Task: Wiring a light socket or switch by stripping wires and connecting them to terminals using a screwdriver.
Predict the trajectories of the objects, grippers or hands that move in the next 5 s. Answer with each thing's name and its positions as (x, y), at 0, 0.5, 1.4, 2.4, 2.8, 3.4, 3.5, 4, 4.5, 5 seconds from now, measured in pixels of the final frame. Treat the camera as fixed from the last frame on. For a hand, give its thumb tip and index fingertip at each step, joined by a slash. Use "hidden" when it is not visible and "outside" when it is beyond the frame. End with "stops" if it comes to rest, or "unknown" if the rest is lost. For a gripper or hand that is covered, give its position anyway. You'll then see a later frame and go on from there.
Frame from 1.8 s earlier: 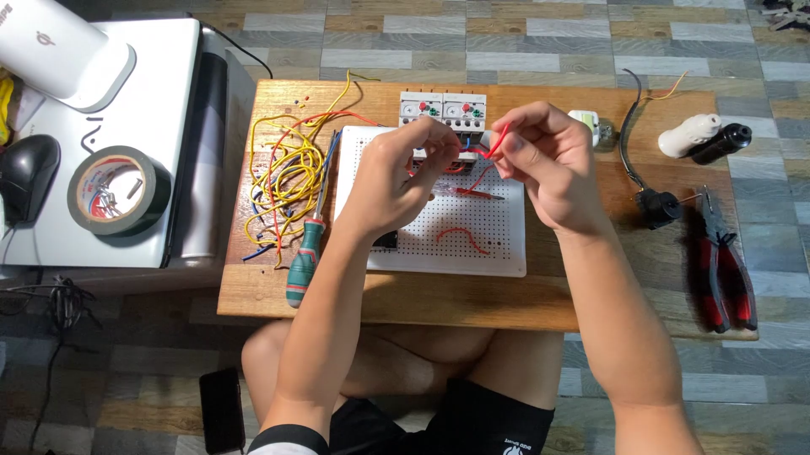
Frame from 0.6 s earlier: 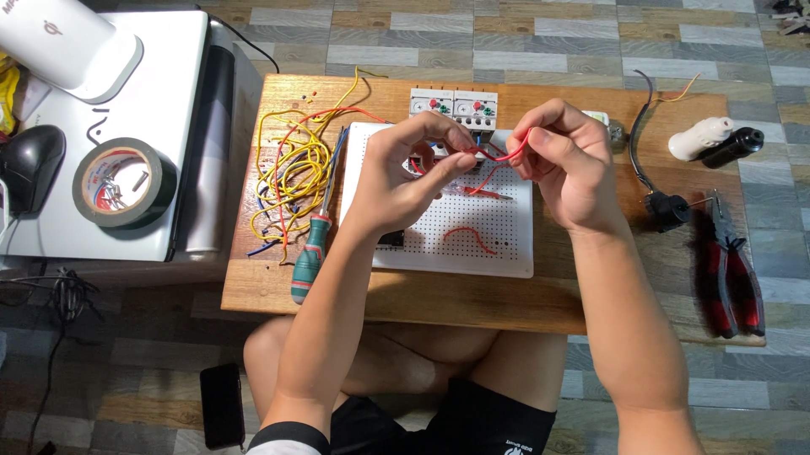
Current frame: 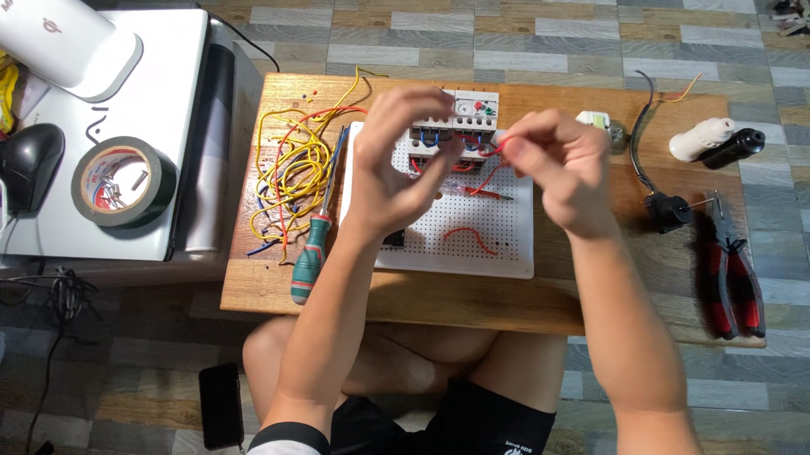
short red wire: (499, 148) (485, 148) (486, 157) (483, 154) (484, 155) (482, 153) (479, 153) (476, 132) (455, 120) (439, 118)
white plastic socket housing: (592, 124) (592, 124) (592, 124) (592, 124) (600, 132) (631, 107) (609, 108) (507, 128) (508, 137) (472, 155)
left hand: (459, 136)/(460, 117) (480, 162)/(481, 157) (487, 171)/(485, 167) (489, 164)/(476, 167) (491, 164)/(477, 168) (482, 165)/(474, 164) (483, 164)/(479, 160) (478, 145)/(475, 158) (502, 171)/(481, 123) (480, 158)/(459, 124)
right hand: (507, 143)/(503, 142) (491, 149)/(494, 132) (493, 144)/(487, 147) (595, 96)/(609, 106) (573, 125)/(599, 112) (649, 85)/(618, 70) (644, 84)/(604, 67) (554, 122)/(532, 83) (532, 150)/(522, 92) (534, 130)/(516, 94)

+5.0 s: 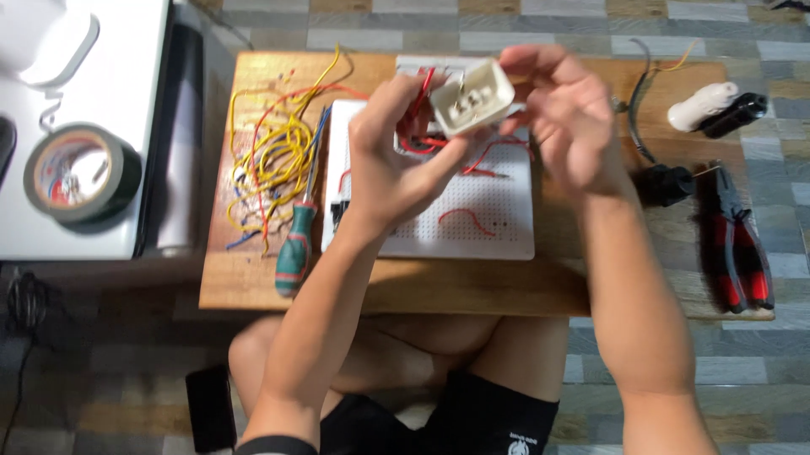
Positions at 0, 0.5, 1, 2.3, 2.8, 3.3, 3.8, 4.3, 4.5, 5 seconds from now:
short red wire: (425, 86) (340, 150) (148, 415) (432, 168) (421, 180) stops
white plastic socket housing: (472, 99) (314, 206) (173, 408) (456, 184) (449, 183) stops
green and red handled screwdriver: (301, 225) (301, 225) (301, 225) (761, 33) (621, 112) (606, 107) (608, 102) (624, 103) (625, 103) (618, 104)
left hand: (473, 130)/(449, 92) (396, 190)/(365, 146) (208, 400)/(169, 396) (445, 207)/(455, 165) (442, 216)/(429, 188) (436, 215)/(422, 188) (445, 220)/(426, 188) (438, 215)/(428, 186) stops
right hand: (531, 97)/(508, 60) (486, 112)/(490, 118) (271, 289)/(251, 293) outside (754, 67)/(693, 57) (729, 60)/outside (724, 59)/(688, 39) (730, 125)/(688, 66) (726, 126)/(682, 72) (725, 124)/(675, 66)

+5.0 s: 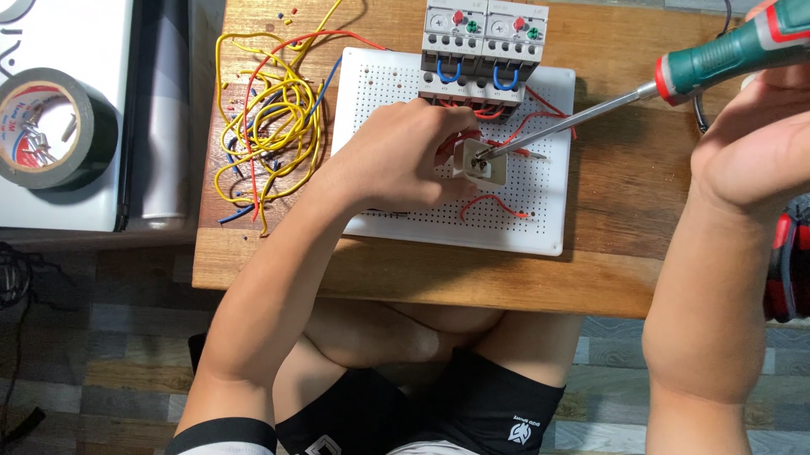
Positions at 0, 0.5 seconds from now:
right hand: outside/(797, 22) outside/(777, 46)

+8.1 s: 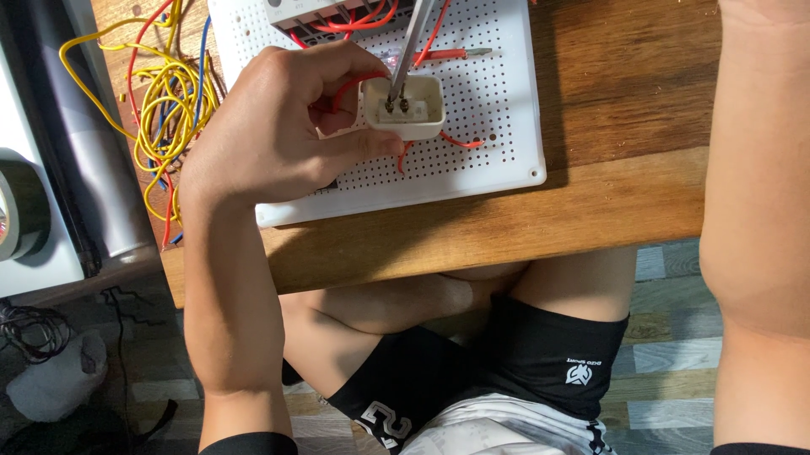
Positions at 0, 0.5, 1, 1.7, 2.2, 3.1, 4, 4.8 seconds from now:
short red wire: (344, 91) (342, 89) (325, 107) (314, 106) (220, 87) (197, 40) (252, 91) (273, 83)
white plastic socket housing: (402, 106) (401, 104) (376, 122) (365, 113) (276, 54) outside outside outside
green and red handled screwdriver: hidden hidden hidden (438, 40) (389, 236) stops
short red wire: hidden hidden hidden (207, 148) hidden hidden (282, 130) hidden
left hand: (395, 147)/(383, 91) (391, 146)/(381, 88) (373, 167)/(362, 104) (362, 154)/(349, 78) (301, 129)/(252, 27) (194, 61)/(212, 42) (284, 103)/(239, 118) (276, 102)/(268, 112)

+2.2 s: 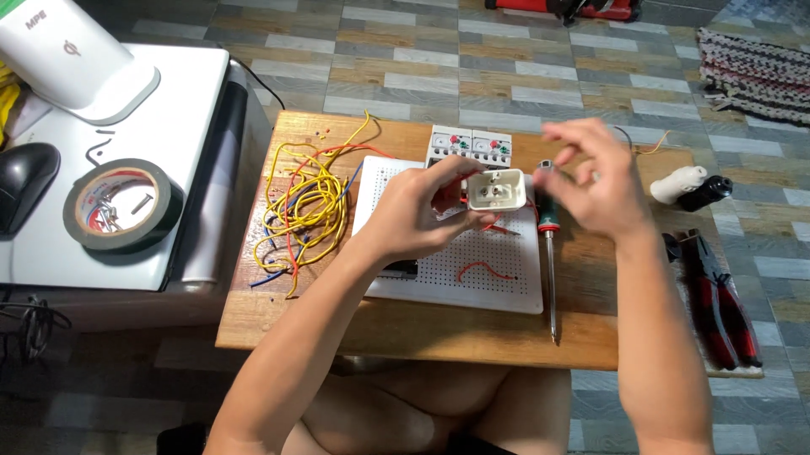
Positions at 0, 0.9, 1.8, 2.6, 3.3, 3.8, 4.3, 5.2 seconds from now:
short red wire: (453, 192) (471, 174) (398, 200) (404, 200) (451, 164) (477, 181) (473, 183) (473, 186)
white plastic socket housing: (495, 190) (507, 176) (510, 172) (507, 170) (506, 178) (495, 187) (504, 177) (496, 185)
left hand: (489, 221)/(487, 178) (467, 180)/(472, 176) (412, 212)/(380, 210) (402, 211)/(391, 214) (444, 158)/(448, 160) (456, 175)/(472, 179) (463, 178)/(460, 182) (468, 183)/(463, 189)
right hand: (530, 182)/(540, 134) (495, 196)/(514, 145) (498, 191)/(515, 147) (499, 191)/(520, 171) (494, 197)/(509, 151) (480, 213)/(498, 158) (486, 196)/(511, 149) (478, 200)/(499, 161)

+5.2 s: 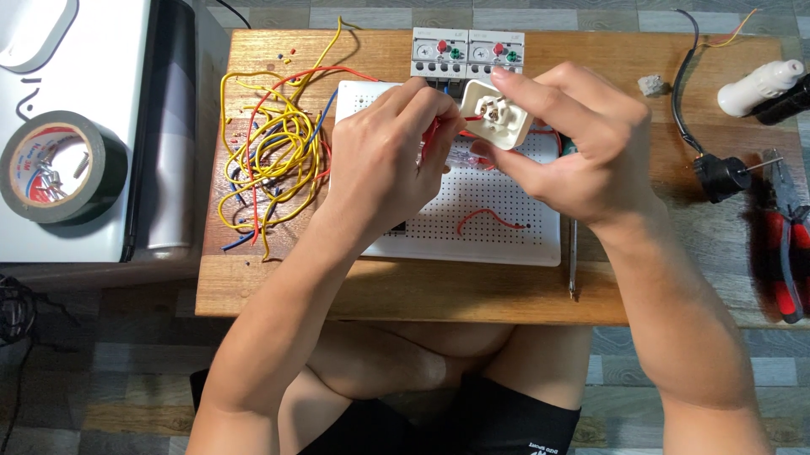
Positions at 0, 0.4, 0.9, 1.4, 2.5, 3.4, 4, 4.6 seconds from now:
short red wire: (461, 119) (458, 114) (452, 110) (460, 111) (466, 109) (471, 98) (478, 117) (482, 127)
white plastic socket housing: (495, 114) (489, 111) (483, 108) (489, 115) (482, 120) (500, 108) (501, 120) (506, 128)
left hand: (454, 114)/(447, 123) (450, 114)/(442, 121) (445, 111)/(439, 117) (444, 117)/(445, 117) (445, 114)/(469, 105) (459, 116)/(468, 102) (461, 124)/(467, 129) (478, 148)/(464, 152)
right hand: (473, 136)/(496, 78) (463, 128)/(493, 81) (462, 134)/(491, 76) (455, 163)/(509, 105) (456, 162)/(497, 77) (466, 153)/(522, 67) (468, 172)/(527, 81) (490, 182)/(526, 80)

